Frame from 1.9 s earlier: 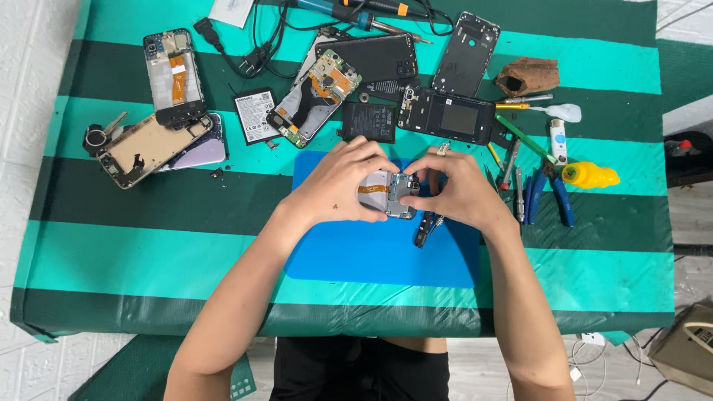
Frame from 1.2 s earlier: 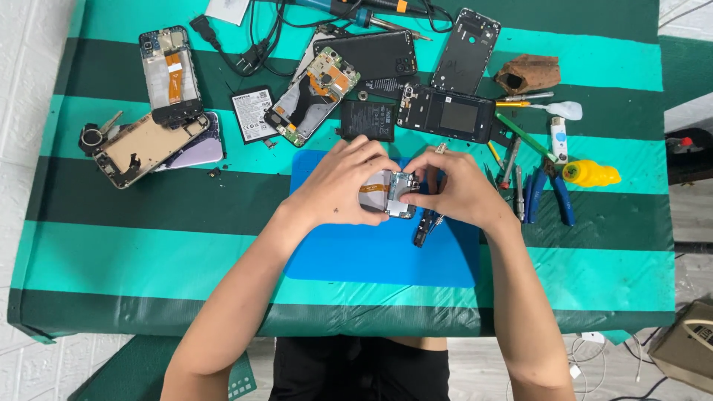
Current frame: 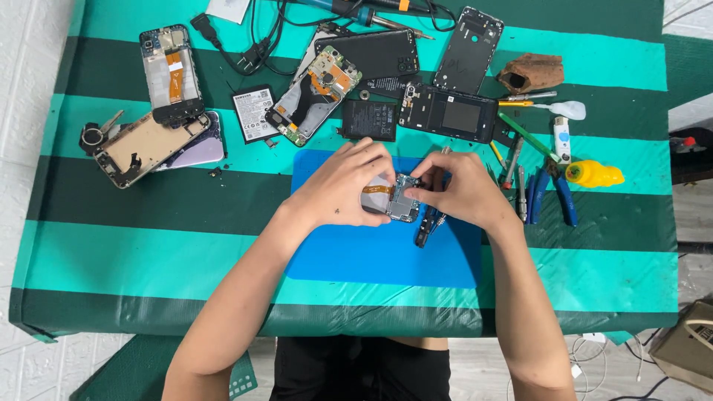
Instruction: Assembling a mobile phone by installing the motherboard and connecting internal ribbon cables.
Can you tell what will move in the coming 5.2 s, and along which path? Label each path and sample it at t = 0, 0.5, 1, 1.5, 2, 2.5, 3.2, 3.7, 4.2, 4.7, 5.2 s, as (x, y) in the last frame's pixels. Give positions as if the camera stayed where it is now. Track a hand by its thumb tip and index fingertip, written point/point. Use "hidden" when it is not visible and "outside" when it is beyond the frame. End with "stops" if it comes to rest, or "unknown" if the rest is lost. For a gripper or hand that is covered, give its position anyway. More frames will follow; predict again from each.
open phone chassis with orange ribbon cable: (375, 193) (377, 192) (378, 192) (376, 191) (377, 193) (377, 193) (374, 195) (374, 187) (389, 184) (388, 206) (402, 193)
phone motherboard with metal shield: (405, 197) (405, 197) (404, 196) (403, 195) (404, 196) (404, 196) (404, 198) (402, 183) (417, 173) (416, 183) (418, 171)
left hand: (386, 223)/(385, 184) (393, 222)/(392, 180) (392, 220)/(391, 182) (392, 218)/(391, 178) (389, 220)/(392, 180) (388, 219)/(393, 181) (385, 223)/(389, 182) (386, 212)/(390, 163) (407, 211)/(405, 155) (401, 185)/(406, 161) (404, 175)/(400, 158)
right hand: (412, 193)/(413, 178) (407, 192)/(405, 175) (408, 225)/(406, 172) (413, 222)/(407, 180) (416, 221)/(408, 177) (414, 221)/(407, 177) (409, 226)/(410, 178) (418, 214)/(422, 126) (411, 178)/(412, 176) (412, 192)/(414, 180) (422, 175)/(422, 158)

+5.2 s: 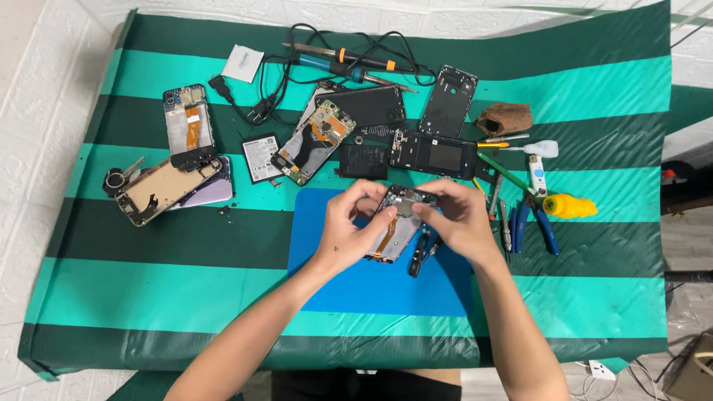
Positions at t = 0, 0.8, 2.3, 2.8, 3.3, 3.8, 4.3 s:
open phone chassis with orange ribbon cable: (394, 226) (405, 219) (399, 216) (398, 218) (397, 220) (393, 227) (377, 227)
phone motherboard with metal shield: (408, 206) (409, 211) (400, 214) (398, 216) (397, 219) (394, 223) (388, 213)
left hand: (395, 210)/(391, 195) (390, 212)/(394, 197) (384, 208)/(386, 199) (385, 218)/(389, 207) (388, 214)/(393, 214) (385, 212)/(387, 212) (384, 204)/(382, 207)
right hand: (412, 210)/(410, 195) (409, 214)/(408, 204) (400, 217)/(401, 205) (398, 219)/(398, 211) (398, 222)/(396, 214) (395, 226)/(393, 214) (456, 233)/(411, 196)

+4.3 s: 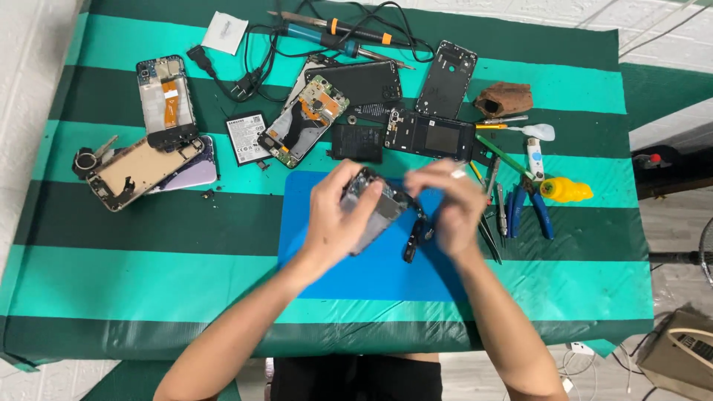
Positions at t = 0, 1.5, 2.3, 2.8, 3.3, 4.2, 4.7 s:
open phone chassis with orange ribbon cable: (371, 212) (344, 222) (346, 224) (345, 224) (346, 225) (341, 228) (340, 227)
phone motherboard with metal shield: (383, 197) (375, 221) stops
black precision screwdriver: hidden (458, 166) (447, 155) (441, 154) (442, 153) (413, 172) (412, 188)
left hand: (378, 187)/(376, 190) (386, 212)/(385, 194) (384, 215)/(386, 200) (386, 216)/(386, 201) (384, 219)/(389, 201) (381, 220)/(381, 205) (379, 221)/(379, 206)
right hand: (455, 218)/(407, 179) (437, 176)/(439, 161) (430, 163)/(455, 128) (423, 168)/(441, 131) (430, 165)/(460, 126) (401, 176)/(428, 141) (401, 194)/(434, 167)

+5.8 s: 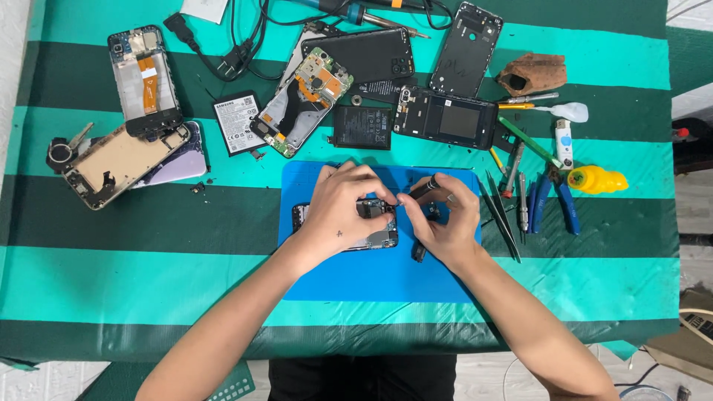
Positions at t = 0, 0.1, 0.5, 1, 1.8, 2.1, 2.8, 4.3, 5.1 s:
black precision screwdriver: (420, 190) (419, 189) (420, 188) (424, 172) (424, 173) (426, 172) (425, 173) (434, 168) (448, 160)
left hand: (388, 218)/(388, 204) (386, 218)/(387, 204) (389, 217)/(388, 205) (388, 218)/(389, 205) (389, 215)/(389, 207) (390, 216)/(388, 207) (390, 215)/(390, 206) (392, 209)/(391, 204) (390, 201)/(387, 207)
right hand: (405, 195)/(439, 172) (404, 196)/(436, 171) (405, 195)/(439, 170) (413, 178)/(443, 141) (411, 179)/(443, 140) (414, 178)/(446, 140) (411, 180)/(444, 142) (422, 173)/(460, 137) (437, 161)/(478, 125)

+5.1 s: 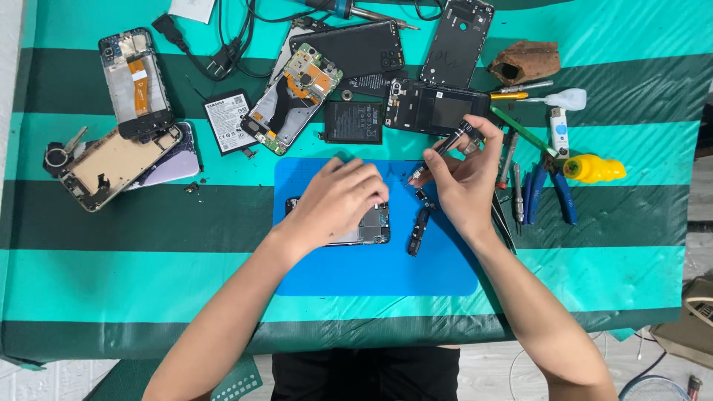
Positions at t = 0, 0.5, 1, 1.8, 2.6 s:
black precision screwdriver: (439, 151) (415, 166) (418, 164) (428, 157) (434, 158)
left hand: (382, 195)/(379, 200) (370, 179)/(377, 176) (369, 178)/(376, 175) (379, 203)/(386, 197) (373, 203)/(388, 201)
right hand: (428, 154)/(468, 116) (401, 174)/(432, 135) (404, 172)/(436, 132) (413, 164)/(450, 126) (418, 161)/(456, 123)

